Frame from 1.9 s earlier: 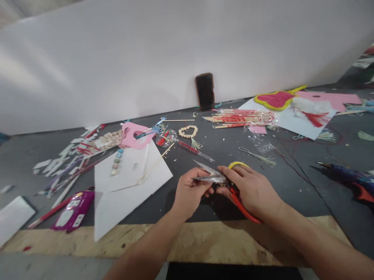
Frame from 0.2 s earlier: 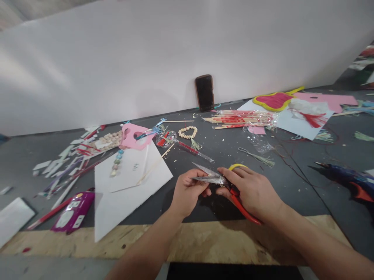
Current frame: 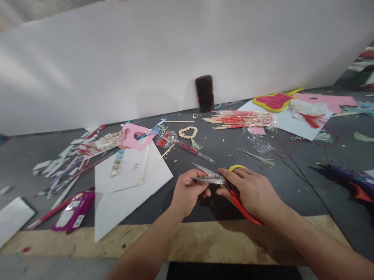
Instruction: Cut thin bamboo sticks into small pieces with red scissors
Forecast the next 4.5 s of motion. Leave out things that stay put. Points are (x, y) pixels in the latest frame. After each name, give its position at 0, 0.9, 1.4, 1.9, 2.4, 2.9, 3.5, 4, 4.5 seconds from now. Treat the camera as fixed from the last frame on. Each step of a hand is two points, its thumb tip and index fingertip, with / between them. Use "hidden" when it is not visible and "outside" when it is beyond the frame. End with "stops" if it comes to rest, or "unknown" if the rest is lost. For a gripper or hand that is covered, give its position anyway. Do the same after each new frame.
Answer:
right hand: (219, 188)/(220, 171) (220, 185)/(221, 169) (220, 184)/(222, 170) (219, 188)/(221, 168) (221, 187)/(222, 173) (221, 184)/(222, 170) (217, 198)/(218, 168) (219, 187)/(220, 171) (217, 192)/(219, 166)

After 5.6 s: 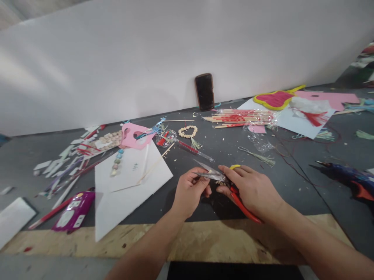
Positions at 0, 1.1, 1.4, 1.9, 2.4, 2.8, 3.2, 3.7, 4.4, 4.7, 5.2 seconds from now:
right hand: (220, 186)/(221, 168) (217, 201)/(219, 161) (216, 193)/(218, 166) (221, 185)/(220, 167) (220, 187)/(218, 172) (216, 198)/(220, 163) (216, 198)/(219, 164) (216, 192)/(218, 165) (217, 192)/(220, 165) (216, 194)/(219, 162) (219, 186)/(220, 167)

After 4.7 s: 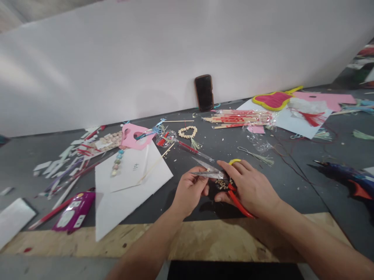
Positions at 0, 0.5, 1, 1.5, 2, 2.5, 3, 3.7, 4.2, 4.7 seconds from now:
left hand: (211, 172)/(212, 179) (211, 173)/(213, 180) (212, 174)/(213, 177) (212, 174)/(214, 179) (211, 173)/(216, 182) (210, 172)/(209, 175) (209, 173)/(207, 176) (207, 172)/(208, 177) (206, 171)/(205, 170) (209, 174)/(208, 175)
right hand: (216, 193)/(218, 162) (219, 185)/(220, 166) (217, 194)/(223, 161) (218, 187)/(221, 164) (219, 187)/(222, 168) (217, 188)/(222, 168) (217, 185)/(221, 169) (219, 185)/(223, 173) (216, 190)/(221, 169) (217, 189)/(220, 168)

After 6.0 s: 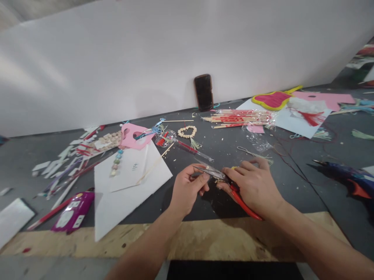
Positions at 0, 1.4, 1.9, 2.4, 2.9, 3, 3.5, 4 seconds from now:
left hand: (209, 172)/(206, 171) (210, 173)/(210, 179) (210, 174)/(208, 177) (210, 173)/(208, 175) (209, 173)/(208, 174) (208, 172)/(208, 174) (209, 173)/(208, 175) (209, 173)/(210, 177)
right hand: (221, 180)/(224, 173) (217, 189)/(219, 168) stops

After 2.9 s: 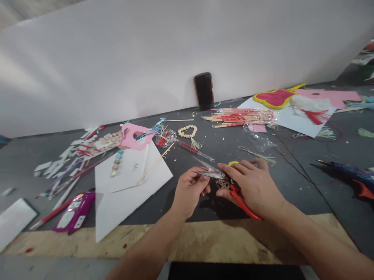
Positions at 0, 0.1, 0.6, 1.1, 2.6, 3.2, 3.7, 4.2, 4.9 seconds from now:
scissors with red and yellow handles: (229, 182) (228, 182) (228, 182) (229, 182) (231, 185) (229, 182) (228, 183) (232, 186) (236, 189)
left hand: (209, 174)/(209, 175) (209, 173)/(208, 175) (210, 173)/(209, 176) (210, 174)/(210, 177) (213, 178)/(213, 181) (212, 175)/(212, 180) (211, 176)/(213, 181) (210, 177)/(210, 191) (211, 177)/(210, 197)
right hand: (217, 191)/(220, 166) (217, 191)/(219, 167) (218, 191)/(219, 166) (217, 191)/(220, 168) (221, 184)/(224, 176) (216, 189)/(220, 169) (219, 186)/(221, 169) (222, 186)/(224, 178) (224, 189)/(227, 184)

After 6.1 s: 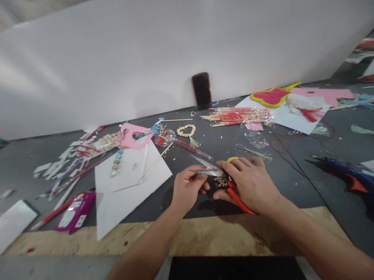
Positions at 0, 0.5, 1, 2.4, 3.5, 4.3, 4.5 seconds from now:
scissors with red and yellow handles: (227, 178) (230, 182) (233, 184) (280, 159) (284, 160) stops
thin bamboo stick: (209, 175) (211, 177) (212, 177) (220, 179) (222, 202) (214, 203) (214, 203)
left hand: (208, 171)/(207, 173) (210, 174)/(212, 178) (210, 175)/(210, 185) (217, 182)/(221, 186) (216, 202)/(220, 207) (208, 205)/(215, 207) (208, 204)/(214, 206)
right hand: (215, 189)/(219, 165) (219, 181)/(223, 172) (222, 186)/(223, 178) (280, 164)/(272, 160) (229, 197)/(230, 207) (252, 183)/(252, 189) (290, 180)/(285, 173)

